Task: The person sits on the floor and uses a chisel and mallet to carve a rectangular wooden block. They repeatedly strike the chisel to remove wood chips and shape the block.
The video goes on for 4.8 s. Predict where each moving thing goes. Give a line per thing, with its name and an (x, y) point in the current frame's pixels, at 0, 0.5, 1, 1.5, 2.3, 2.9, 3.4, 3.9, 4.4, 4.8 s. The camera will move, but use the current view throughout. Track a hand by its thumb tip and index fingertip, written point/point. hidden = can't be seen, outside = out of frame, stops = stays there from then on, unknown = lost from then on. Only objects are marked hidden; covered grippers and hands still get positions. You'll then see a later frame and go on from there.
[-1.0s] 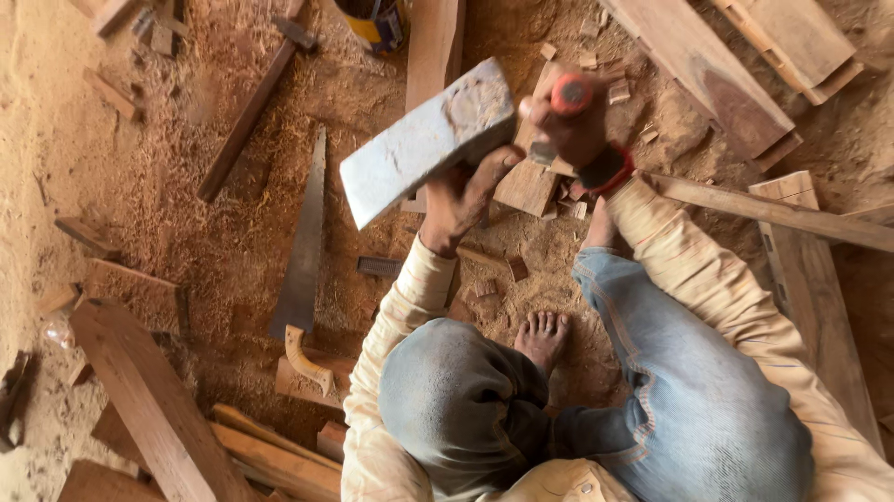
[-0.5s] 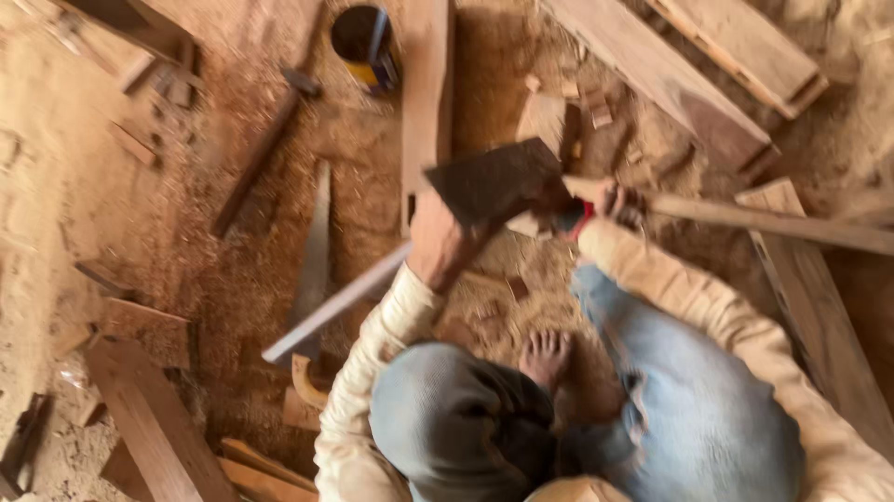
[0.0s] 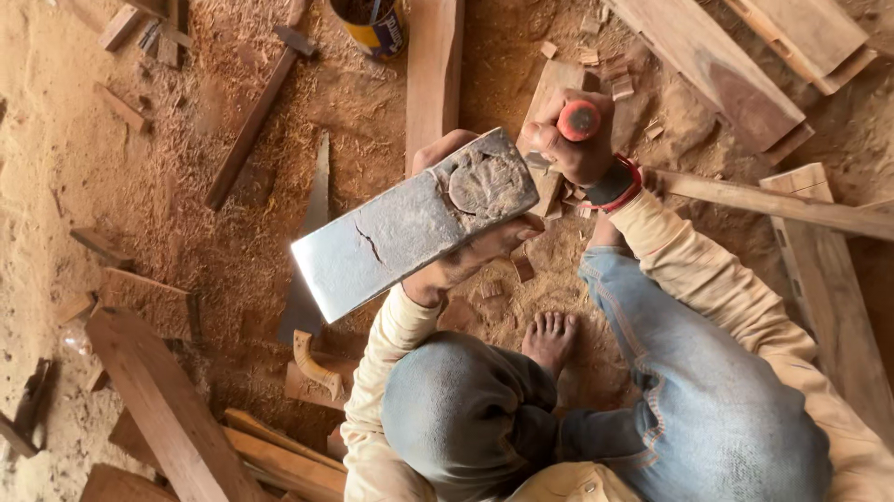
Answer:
metal-headed adze used as a mallet: (416, 223) (447, 223) (495, 180) (433, 221) (502, 186) (452, 170) (454, 168) (429, 223) (470, 217) (463, 193)
orange-handled chisel: (570, 131) (561, 145) (565, 148) (570, 153) (560, 149) (555, 148) (558, 138) (561, 164) hidden hidden
left hand: (533, 232)/(483, 141) (547, 231)/(511, 148) (532, 208)/(533, 160) (569, 326)/(571, 302) (528, 192)/(517, 147) (532, 188)/(508, 141) (536, 184)/(509, 142) (537, 220)/(519, 169) (547, 219)/(532, 172) (554, 212)/(531, 153)
right hand: (532, 126)/(547, 135) (517, 159)/(533, 155) (509, 173)/(527, 166) (540, 163)/(550, 160) (521, 184)/(517, 148) (519, 182)/(517, 160) (523, 162)/(523, 150) (526, 170)/(544, 166) (516, 181)/(532, 174) (525, 171)/(537, 164)

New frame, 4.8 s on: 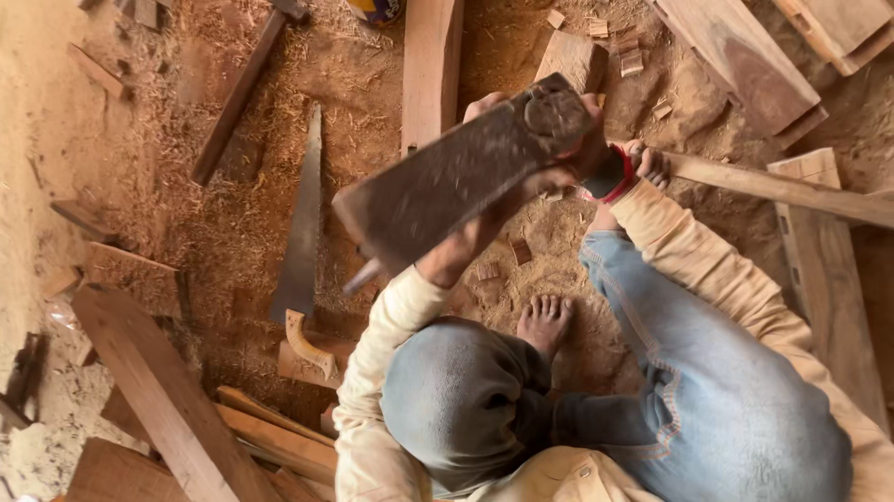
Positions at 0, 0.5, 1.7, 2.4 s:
metal-headed adze used as a mallet: (461, 174) (471, 196) (398, 179) (395, 179)
left hand: (556, 196)/(534, 133) (539, 203)/(530, 147) (497, 204)/(496, 152) (434, 160)/(470, 138)
right hand: (525, 149)/(539, 142) (519, 154)/(527, 146) (570, 52)/(588, 51) (543, 50)/(563, 58)

